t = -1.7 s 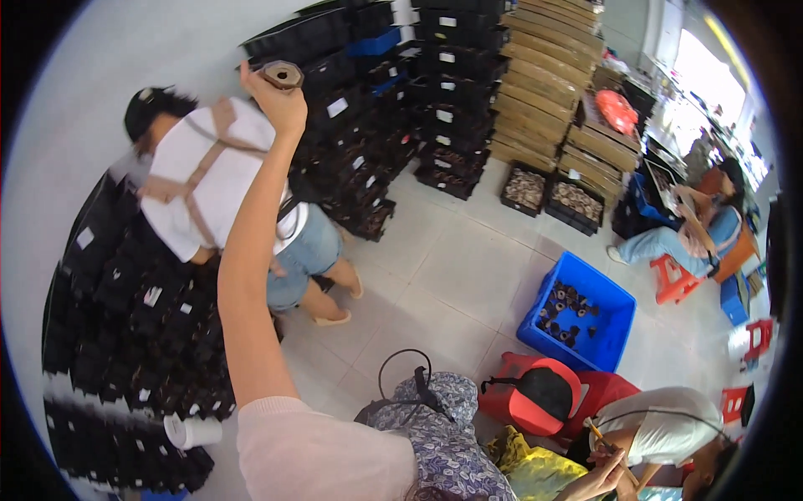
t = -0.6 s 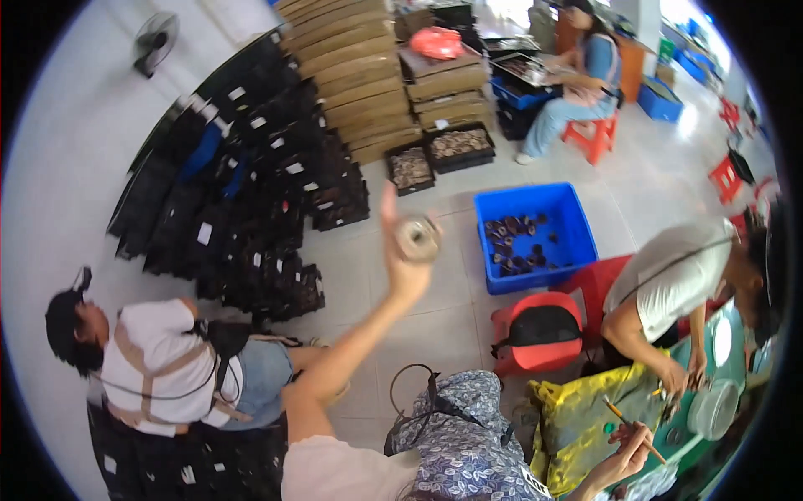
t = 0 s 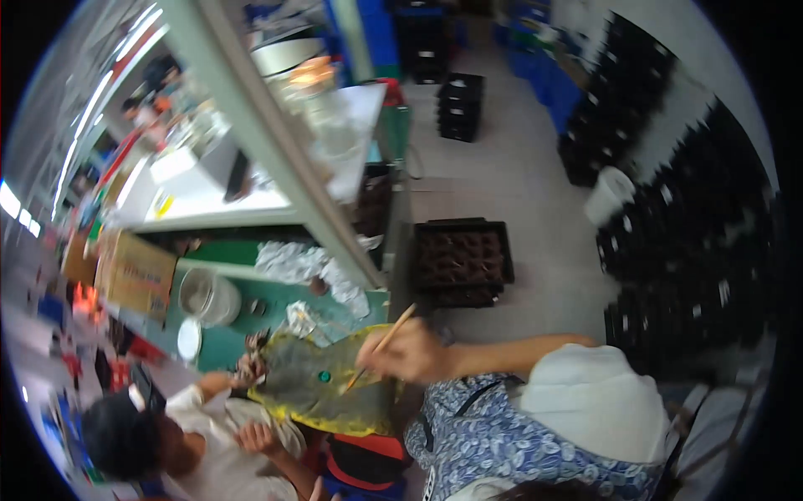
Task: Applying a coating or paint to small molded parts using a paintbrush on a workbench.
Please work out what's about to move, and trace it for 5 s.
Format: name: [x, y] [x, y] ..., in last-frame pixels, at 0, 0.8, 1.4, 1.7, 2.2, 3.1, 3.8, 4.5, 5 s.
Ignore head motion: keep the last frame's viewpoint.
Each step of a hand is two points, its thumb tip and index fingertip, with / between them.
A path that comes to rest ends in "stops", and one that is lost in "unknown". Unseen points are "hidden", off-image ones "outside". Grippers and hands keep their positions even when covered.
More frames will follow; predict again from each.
brown hexagonal molded base: outside [339, 396] [357, 439] [361, 431] [362, 427] [347, 415] [345, 417] [362, 439] outside
wooden-handled paintbrush: [380, 347] [419, 298] [288, 432] [310, 426] [334, 341] [330, 348] stops
small white wiping cloth: [301, 317] [301, 317] [301, 317] [301, 317] [301, 317] [286, 328] [338, 405] [326, 431] [336, 458]
left hand: [256, 498]/[226, 489] [365, 377]/[337, 374] [373, 420]/[349, 422] [374, 413]/[356, 418] [372, 410]/[360, 419] [354, 398]/[343, 408] [354, 401]/[338, 403] [370, 420]/[348, 419] outside
right hand: [375, 360]/[372, 360] [483, 259]/[464, 268] [334, 434]/[322, 429] [345, 424]/[338, 422] [341, 346]/[351, 342] [287, 317]/[286, 318] [354, 405]/[347, 406] [333, 426]/[326, 426] [327, 454]/[325, 453]

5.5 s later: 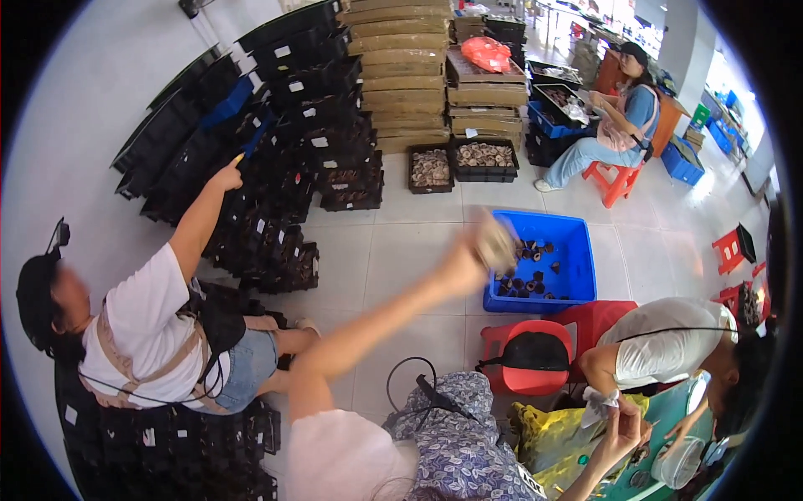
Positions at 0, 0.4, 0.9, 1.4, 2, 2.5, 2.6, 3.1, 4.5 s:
brown hexagonal molded base: [494, 243] [578, 407] [534, 365] [566, 414] [548, 463] [524, 465] [520, 460] [527, 453] [521, 459]
small white wiping cloth: [598, 406] [590, 401] [534, 394] [623, 435] [599, 493] [597, 488] [589, 479] [571, 479] [586, 469]
left hand: [499, 262]/[499, 242] [580, 421]/[584, 399] [548, 376]/[543, 356] [567, 434]/[578, 414] [530, 486]/[552, 474] [501, 483]/[524, 480] [502, 480]/[526, 476] [509, 471]/[533, 463] [506, 476]/[523, 471]
right hand: [612, 405]/[613, 406] [592, 406]/[594, 405] [531, 409]/[536, 406] [596, 449]/[604, 446] [555, 494]/[566, 493] [563, 485]/[576, 485] [556, 480]/[569, 478] [538, 482]/[545, 482] [554, 474]/[562, 475]

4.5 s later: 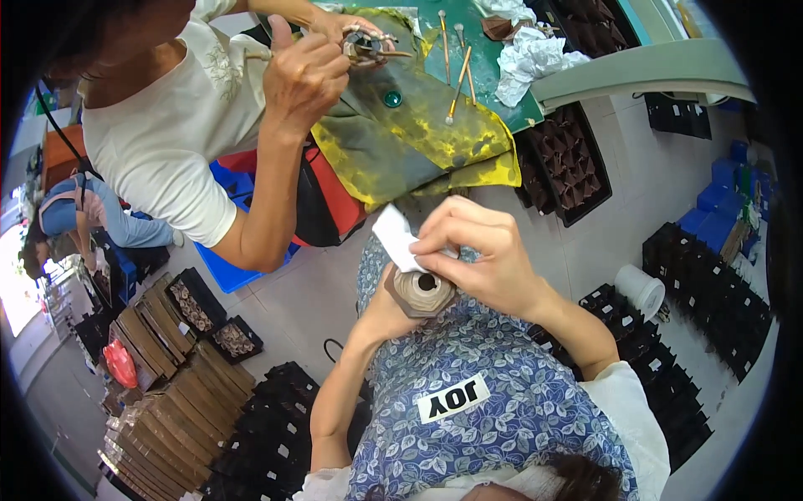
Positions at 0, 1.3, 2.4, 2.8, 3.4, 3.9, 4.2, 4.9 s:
brown hexagonal molded base: [423, 287] [413, 229] [438, 236] [434, 237] [439, 232] [437, 230] [428, 230] [436, 241]
wooden-handled paintbrush: [459, 84] [459, 84] [508, 159] [505, 167] [528, 150] [518, 188] [524, 183] [535, 153]
small white wiping cloth: [398, 237] outside stops
left hand: [452, 302]/[442, 263] [449, 231]/[420, 217] [482, 250]/[457, 210] [479, 253]/[458, 214] [473, 242]/[452, 208] [466, 242]/[446, 210] [462, 238]/[439, 206] [471, 246]/[448, 214]
right hand: [428, 259]/[426, 248] [455, 99]/[467, 109] [473, 209]/[468, 196] [463, 216]/[459, 206] [492, 229]/[498, 222] [490, 236]/[488, 225] [495, 224]/[486, 215] [502, 207]/[498, 200]

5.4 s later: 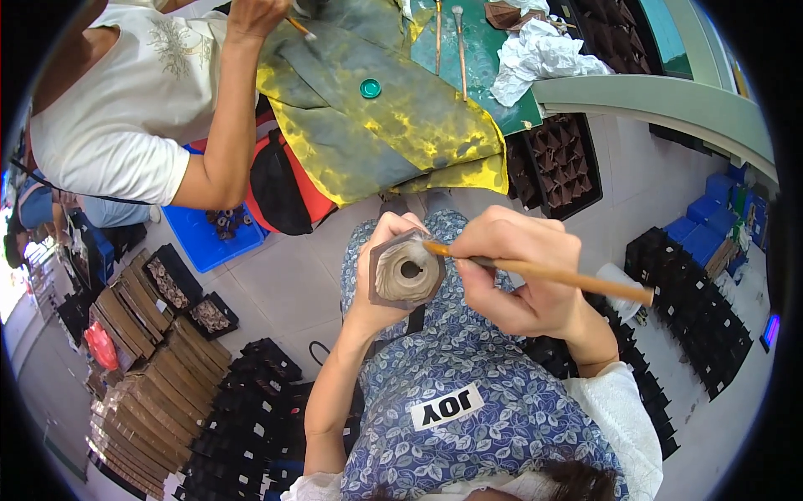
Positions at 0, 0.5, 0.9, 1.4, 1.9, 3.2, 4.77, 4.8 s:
brown hexagonal molded base: [408, 271] [409, 258] [399, 238] [359, 194] [361, 179] [450, 122] [450, 143] [454, 143]
wooden-handled paintbrush: [533, 271] [527, 273] [514, 201] [475, 144] [447, 89] stops
figurine on brown pointed base: hidden hidden hidden outside outside outside [550, 199] [554, 201]
left hand: [444, 272]/[418, 242] [451, 285]/[435, 234] [443, 264]/[424, 220] [401, 202]/[379, 175] [395, 188]/[373, 168] [481, 129]/[453, 113] [488, 126]/[518, 130] [488, 129]/[519, 133]
right hand: [479, 262]/[474, 255] [452, 256]/[444, 253] [471, 202]/[469, 192] [467, 143]/[479, 157] [450, 127]/[469, 133] [533, 145]/[546, 122] [517, 239]/[542, 256] [519, 243]/[547, 255]

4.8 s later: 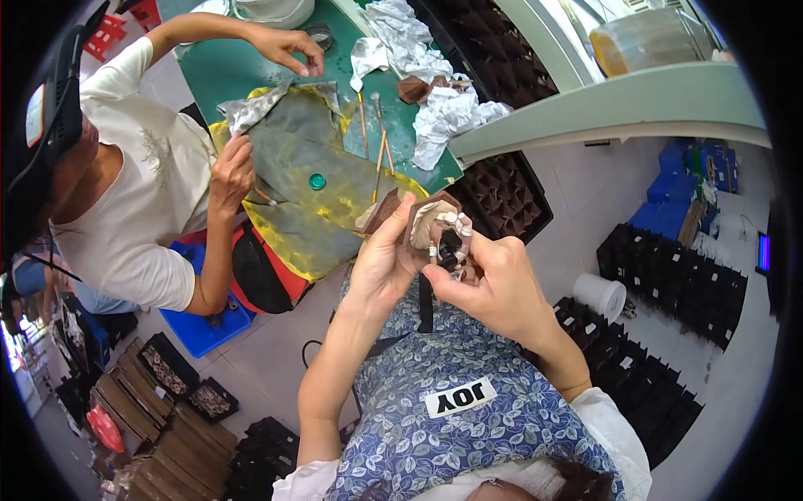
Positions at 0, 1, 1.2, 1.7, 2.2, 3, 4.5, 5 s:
brown hexagonal molded base: [380, 213] [368, 248] [363, 254] [399, 282] [517, 270] [620, 255] [637, 28] outside
figurine on brown pointed base: [439, 233] [412, 235] [408, 248] [463, 297] [581, 305] [634, 275] [631, 46] [589, 1]
left hand: [401, 197]/[425, 193] [378, 222]/[406, 210] [378, 229]/[409, 217] [435, 273]/[431, 269] [541, 281]/[533, 275] [630, 264]/[625, 258] [643, 30]/[634, 20] outside
right hand: [430, 267]/[460, 272] [485, 265]/[482, 261] [464, 275]/[476, 270] [470, 301]/[475, 293] [574, 314]/[566, 310] [624, 283]/[622, 278] [633, 49]/[630, 49] [591, 3]/[587, 5]

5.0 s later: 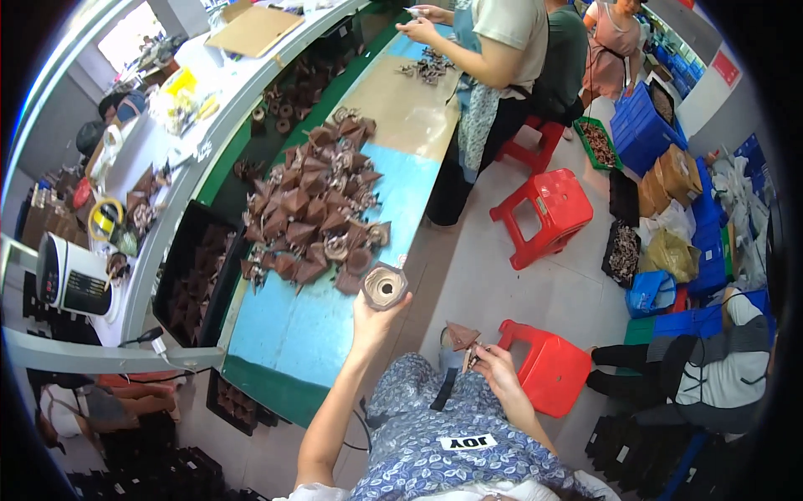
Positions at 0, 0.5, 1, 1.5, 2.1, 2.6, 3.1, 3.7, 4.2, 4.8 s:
brown hexagonal molded base: [384, 287] [402, 186] [391, 118] [388, 78] [391, 64] [390, 60] [392, 74] [422, 139] [385, 107] [385, 107]
figurine on brown pointed base: [464, 343] [496, 253] [443, 237] [427, 179] [420, 170] [419, 173] [414, 169] [403, 169] [417, 173] [417, 173]
left hand: [411, 296]/[396, 278] [423, 192]/[405, 180] [406, 123]/[390, 114] [402, 81]/[386, 77] [407, 70]/[389, 65] [405, 67]/[388, 63] [407, 82]/[391, 79] [434, 145]/[419, 146] [407, 140]/[398, 144] [452, 236]/[448, 240]
right hand: [481, 349]/[477, 347] [506, 255]/[503, 257] [453, 228]/[454, 235] [435, 179]/[433, 185] [420, 166]/[420, 171] [420, 168]/[419, 172] [414, 173]/[412, 172] [418, 170]/[412, 168] [422, 171]/[418, 171] [426, 174]/[424, 176]

